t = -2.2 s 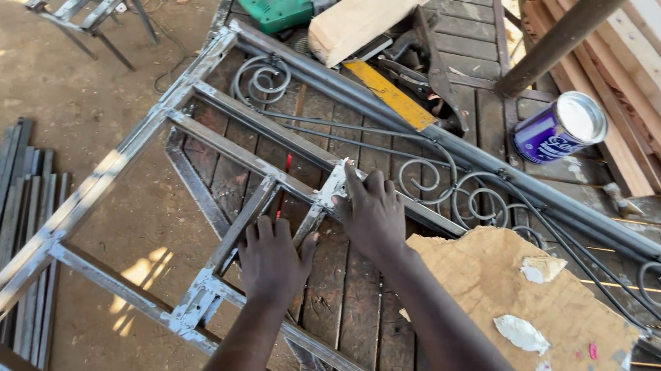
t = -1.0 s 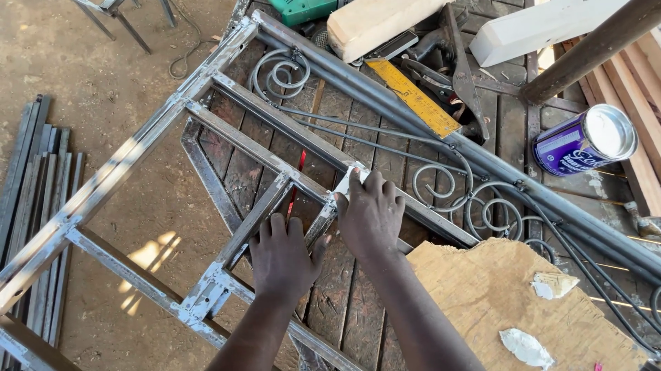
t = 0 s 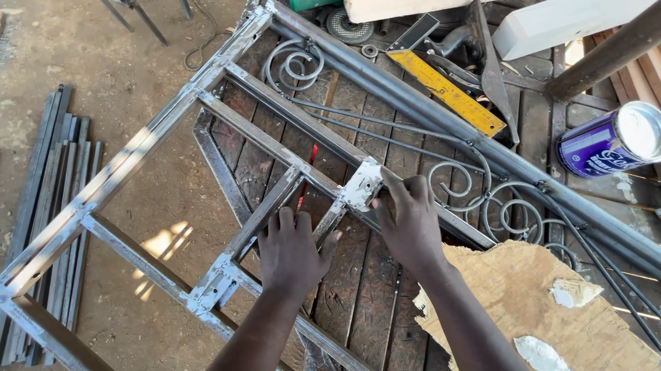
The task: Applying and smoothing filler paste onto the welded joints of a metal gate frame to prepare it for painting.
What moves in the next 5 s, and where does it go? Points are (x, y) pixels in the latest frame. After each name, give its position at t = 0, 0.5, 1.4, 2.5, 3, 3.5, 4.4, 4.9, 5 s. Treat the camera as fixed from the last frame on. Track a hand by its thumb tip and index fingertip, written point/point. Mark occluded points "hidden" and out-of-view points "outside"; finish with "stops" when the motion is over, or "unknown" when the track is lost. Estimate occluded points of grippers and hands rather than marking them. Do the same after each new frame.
dab of white filler putty: (380, 170) (371, 166) (362, 159) (360, 166) (388, 150) (369, 162) (368, 164) (350, 177) (347, 184)
right hand: (381, 203)/(384, 171) (382, 195)/(369, 170) (352, 188)/(364, 160) (357, 192)/(360, 167) (380, 189)/(392, 146) (374, 200)/(370, 159) (371, 198)/(364, 158) (361, 214)/(351, 175) (358, 216)/(348, 178)

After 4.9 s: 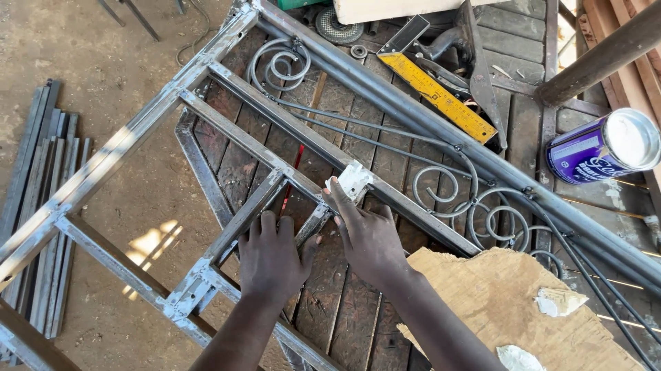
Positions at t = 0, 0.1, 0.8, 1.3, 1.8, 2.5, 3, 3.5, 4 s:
dab of white filler putty: (332, 182) (328, 190) (345, 188) (363, 215) (367, 254) (316, 282) (196, 333) (225, 336) (220, 318)
left hand: (320, 238)/(287, 224) (318, 236)/(287, 224) (317, 236)/(287, 223) (311, 231)/(287, 222) (299, 231)/(284, 227) (241, 240)/(242, 228) (138, 223)/(131, 235) (146, 225)/(134, 246) (159, 252)/(155, 254)
right hand: (342, 220)/(332, 180) (338, 222)/(329, 183) (355, 224)/(343, 186) (366, 253)/(366, 205) (356, 282)/(369, 260) (313, 309)/(323, 282) outside/(207, 330) (218, 365)/(232, 335) (210, 336)/(222, 323)

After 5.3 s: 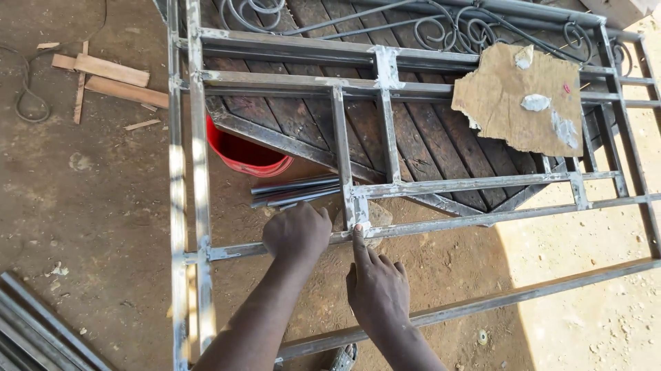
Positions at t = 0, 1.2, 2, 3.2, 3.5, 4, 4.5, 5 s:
dab of white filler putty: (358, 227) (358, 228) (369, 221) (361, 195) hidden hidden hidden hidden
left hand: (320, 206)/(311, 237) (304, 208)/(289, 218) stops
right hand: (354, 268)/(358, 227) (347, 269)/(358, 231) (350, 258)/(372, 220) (353, 229)/(350, 209) (361, 221)/(358, 202) (328, 222)/(322, 193) (361, 205)/(356, 196) (358, 213)/(364, 180)

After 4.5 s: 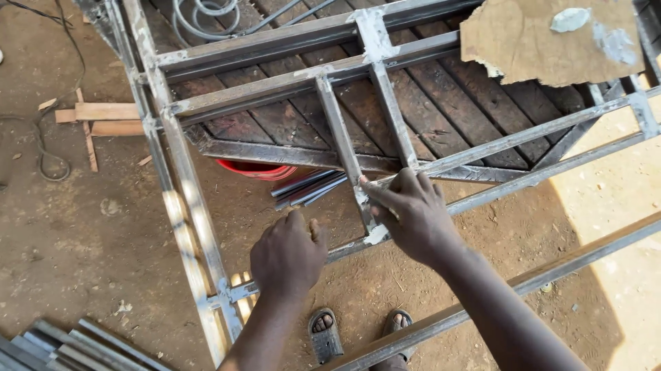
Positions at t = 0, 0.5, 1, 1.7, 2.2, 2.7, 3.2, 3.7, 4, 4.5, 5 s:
dab of white filler putty: hidden hidden hidden hidden hidden hidden hidden (608, 37) (605, 50) (338, 240) (233, 298)
right hand: (374, 207)/(367, 197) (371, 220)/(371, 179) (367, 229)/(359, 202) (362, 226)/(360, 198) (332, 232)/(330, 213) (401, 250)/(419, 266) (602, 75)/(616, 56) (590, 67)/(606, 43) (586, 74)/(604, 58) (357, 272)/(342, 238) (251, 347)/(240, 289)

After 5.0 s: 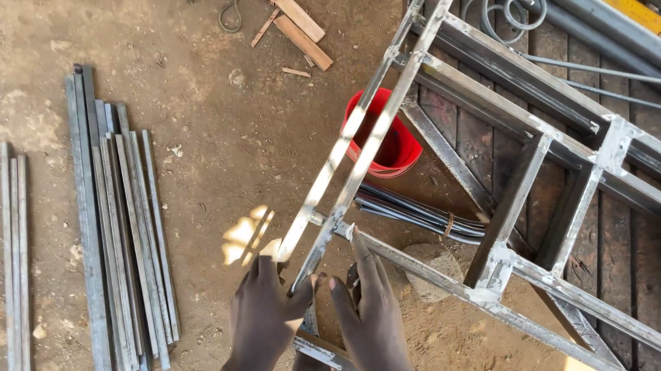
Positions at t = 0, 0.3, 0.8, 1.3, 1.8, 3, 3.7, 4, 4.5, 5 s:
dab of white filler putty: (350, 231) (343, 222) (332, 232) (358, 224) (336, 224) (387, 274) (373, 293) (435, 262) (511, 143) (487, 41)
left hand: (312, 283)/(280, 277) (317, 281)/(277, 246) (318, 281)/(280, 273) (318, 283)/(278, 248) (318, 282)/(279, 251) (328, 227)/(320, 208) (302, 287)/(302, 245) (320, 218)/(310, 197) (415, 100)/(368, 57) (413, 97)/(367, 66)
right hand: (333, 281)/(358, 230) (329, 272)/(349, 224) (336, 275)/(326, 234) (324, 270)/(367, 220) (330, 272)/(343, 224) (373, 329)/(390, 270) (370, 308)/(392, 257) (431, 258)/(458, 214) (484, 188)/(507, 148) (450, 90)/(492, 45)

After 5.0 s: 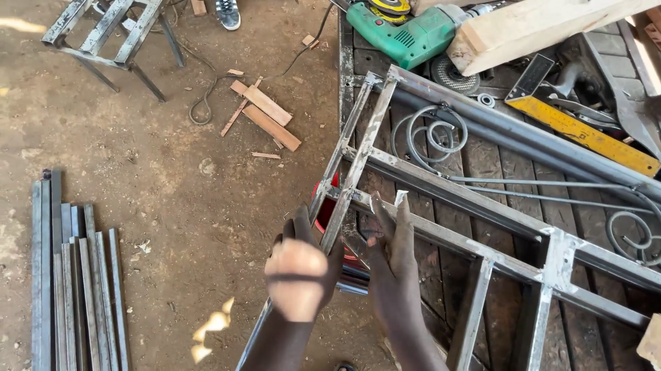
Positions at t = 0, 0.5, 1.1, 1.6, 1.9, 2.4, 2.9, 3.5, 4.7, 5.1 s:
dab of white filler putty: (401, 197) (360, 182) (381, 187) (363, 175) (392, 187) (358, 186) (366, 167) (408, 131) (379, 130) (400, 139)
right hand: (372, 246)/(407, 199) (354, 239)/(365, 182) (359, 243)/(388, 187) (354, 238)/(370, 173) (370, 241)/(397, 185) (357, 240)/(372, 178) (358, 223)/(371, 165) (390, 183)/(416, 130) (380, 198)/(386, 131) (386, 187)/(410, 137)

